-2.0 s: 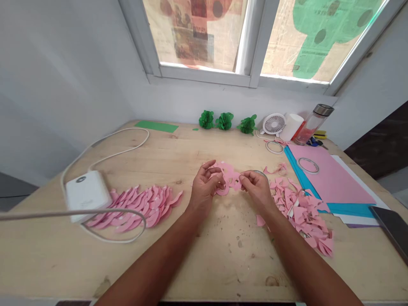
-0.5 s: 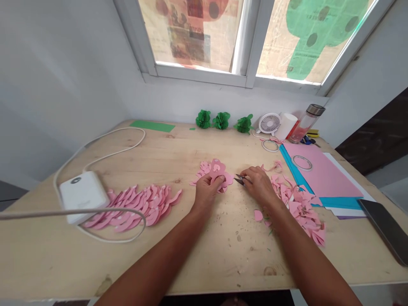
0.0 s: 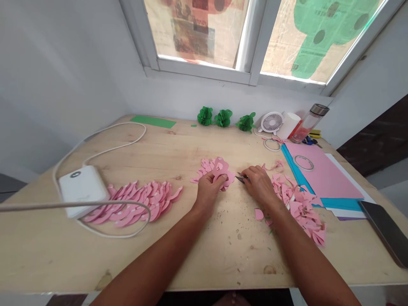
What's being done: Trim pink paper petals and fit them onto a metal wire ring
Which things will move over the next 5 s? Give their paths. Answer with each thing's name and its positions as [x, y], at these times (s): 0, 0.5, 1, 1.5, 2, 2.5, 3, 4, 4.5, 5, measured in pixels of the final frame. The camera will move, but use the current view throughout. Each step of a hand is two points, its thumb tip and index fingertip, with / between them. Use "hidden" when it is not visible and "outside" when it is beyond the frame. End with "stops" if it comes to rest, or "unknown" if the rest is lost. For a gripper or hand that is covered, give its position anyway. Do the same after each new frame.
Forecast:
pink paper petal cutout: [222, 172] [223, 172] [222, 171] [222, 171] [221, 170] [226, 173] [236, 178] [226, 174] stops
blue-handled thread snips: [243, 179] [243, 179] [243, 178] [243, 179] [242, 178] [244, 180] [247, 179] [266, 193] stops
left hand: [229, 176]/[228, 179] [228, 176]/[227, 178] [227, 175]/[227, 177] [226, 175]/[226, 176] [225, 175]/[225, 176] [232, 178]/[232, 178] [244, 184]/[243, 179] [233, 178]/[232, 175] stops
right hand: [245, 178]/[242, 178] [245, 178]/[241, 176] [245, 178]/[242, 178] [246, 176]/[242, 177] [243, 174]/[244, 177] [246, 175]/[245, 177] [247, 175]/[246, 178] [236, 174]/[235, 175] stops

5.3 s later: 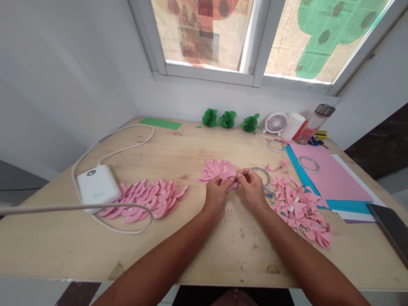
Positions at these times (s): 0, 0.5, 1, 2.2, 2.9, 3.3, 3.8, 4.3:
pink paper petal cutout: [228, 174] [229, 175] [228, 176] [231, 174] [233, 181] [230, 181] [225, 183] [235, 175]
left hand: [237, 177]/[235, 177] [238, 177]/[236, 175] [237, 177]/[235, 177] [237, 178]/[236, 178] [235, 176]/[233, 181] [229, 172]/[227, 174] [223, 170]/[219, 176] [238, 180]/[233, 176]
right hand: [237, 173]/[238, 176] [237, 174]/[238, 175] [237, 175]/[237, 176] [237, 175]/[239, 178] [240, 174]/[239, 181] [235, 178]/[236, 182] [231, 183]/[233, 186] [240, 173]/[240, 177]

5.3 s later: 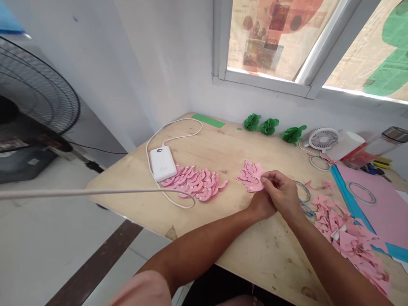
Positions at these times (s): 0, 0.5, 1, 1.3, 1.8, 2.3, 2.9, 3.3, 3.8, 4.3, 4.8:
pink paper petal cutout: [260, 180] [218, 186] [215, 189] stops
blue-handled thread snips: [307, 210] [307, 210] [307, 210] [307, 210] [289, 192] [344, 198] [352, 199] [341, 194] [343, 195] [337, 194] [337, 195]
thin ring with white rim: [300, 192] [300, 192] [300, 192] [300, 192] [300, 192] [300, 192] [298, 187] [306, 184] [307, 192] [302, 190] [300, 186]
right hand: [263, 179]/[262, 179] [226, 186]/[223, 188] [264, 173]/[265, 175] [312, 184]/[309, 190] [295, 196]/[293, 197] [351, 190]/[343, 193] [350, 191]/[343, 189] [332, 187]/[324, 186] [328, 188]/[326, 192] [323, 189]/[320, 191] [345, 190]/[321, 189]

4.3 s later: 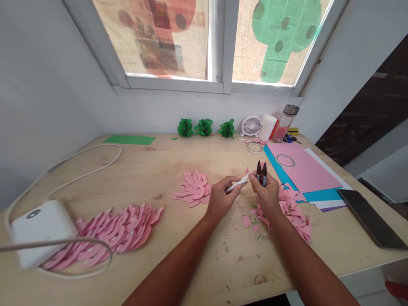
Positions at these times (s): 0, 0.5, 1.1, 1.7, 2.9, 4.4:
blue-handled thread snips: [261, 175] [261, 176] [251, 184] [250, 185] [249, 179] [251, 177]
left hand: [241, 187]/[242, 183] [237, 183]/[237, 181] [236, 183]/[236, 180] [238, 184]/[238, 181] [238, 185]/[239, 183] [234, 183]/[234, 180]
right hand: [250, 175]/[251, 177] [264, 170]/[251, 174] [251, 173]/[242, 182] [250, 174]/[241, 184] [249, 174]/[242, 184] [246, 177]/[247, 185]

